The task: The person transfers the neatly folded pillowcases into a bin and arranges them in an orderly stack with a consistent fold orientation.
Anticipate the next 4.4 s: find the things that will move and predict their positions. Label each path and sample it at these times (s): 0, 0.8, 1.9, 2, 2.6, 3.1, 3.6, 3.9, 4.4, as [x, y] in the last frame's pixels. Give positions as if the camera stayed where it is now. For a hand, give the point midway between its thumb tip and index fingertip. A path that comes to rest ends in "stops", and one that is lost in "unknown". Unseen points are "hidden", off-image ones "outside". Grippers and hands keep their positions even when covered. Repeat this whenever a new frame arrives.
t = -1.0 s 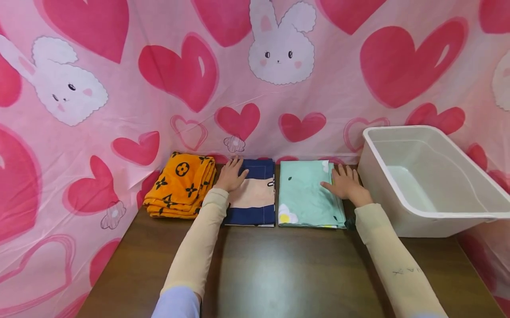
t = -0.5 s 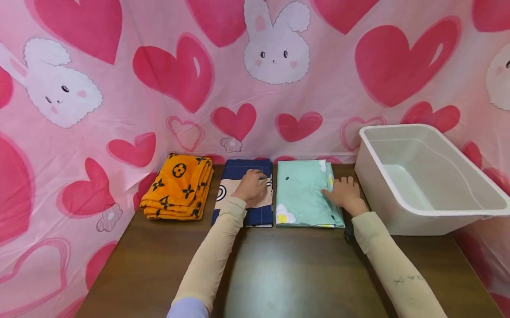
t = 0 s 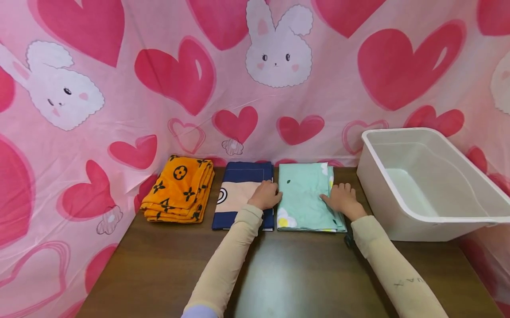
mint green floral pillowcase: [308, 197] [307, 197] [307, 197] [307, 197] [306, 197] [305, 196] [308, 195] [311, 193] [317, 188]
left hand: [279, 195] [283, 200] [284, 197] [283, 197] [282, 197] [281, 197] [284, 195] [286, 192] [291, 185]
right hand: [330, 197] [329, 200] [329, 195] [329, 194] [328, 194] [325, 192] [330, 189] [334, 186] [341, 182]

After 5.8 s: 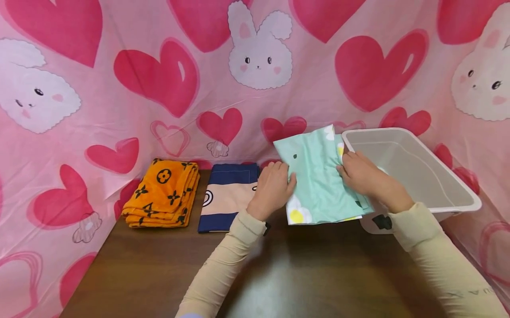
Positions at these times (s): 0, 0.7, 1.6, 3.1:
mint green floral pillowcase: [318, 177] [326, 174] [341, 170] [375, 162]
left hand: [291, 175] [299, 172] [312, 168] [342, 164]
right hand: [343, 170] [352, 164] [370, 160] [404, 152]

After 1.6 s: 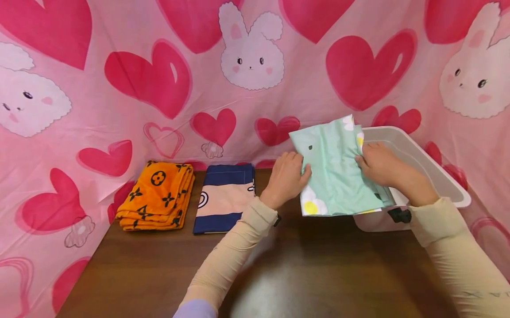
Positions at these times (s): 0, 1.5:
mint green floral pillowcase: [334, 169] [366, 161]
left hand: [305, 167] [334, 163]
right hand: [362, 158] [394, 151]

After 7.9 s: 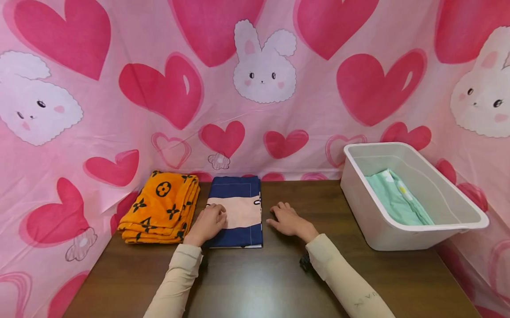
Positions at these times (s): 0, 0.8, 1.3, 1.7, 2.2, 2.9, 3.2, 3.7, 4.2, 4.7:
navy and cream pillowcase: [235, 211] [233, 211] [232, 212] [232, 212] [234, 215] [234, 216] [234, 217] [237, 219] [243, 219] [249, 220]
left hand: [224, 216] [208, 210] [210, 216] [211, 218] [213, 220] [215, 220] [215, 220] [217, 216] [221, 216] [226, 215]
right hand: [268, 219] [256, 213] [251, 211] [253, 213] [255, 215] [257, 216] [257, 216] [260, 217] [265, 217] [272, 217]

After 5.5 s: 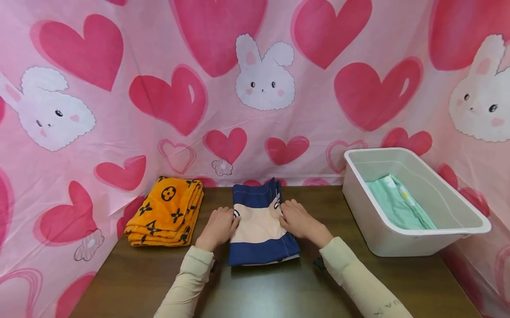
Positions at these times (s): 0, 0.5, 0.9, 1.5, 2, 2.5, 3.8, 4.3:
navy and cream pillowcase: [259, 223] [263, 223] [269, 220] [277, 220] [284, 221] [291, 221] [305, 214] [311, 210]
left hand: [236, 221] [241, 219] [246, 216] [255, 213] [263, 214] [269, 214] [278, 211] [282, 209]
right hand: [283, 220] [286, 218] [291, 215] [299, 215] [307, 217] [314, 214] [329, 204] [337, 201]

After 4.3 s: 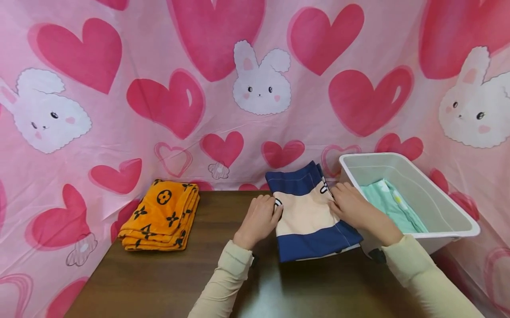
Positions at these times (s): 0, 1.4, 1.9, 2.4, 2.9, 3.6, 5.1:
navy and cream pillowcase: [307, 213] [330, 203] [336, 200] [343, 198] [353, 197] [364, 195] [378, 187]
left hand: [278, 212] [300, 201] [306, 199] [313, 196] [322, 196] [332, 196] [344, 188]
right hand: [333, 204] [357, 194] [362, 190] [372, 188] [384, 187] [394, 184] [411, 176]

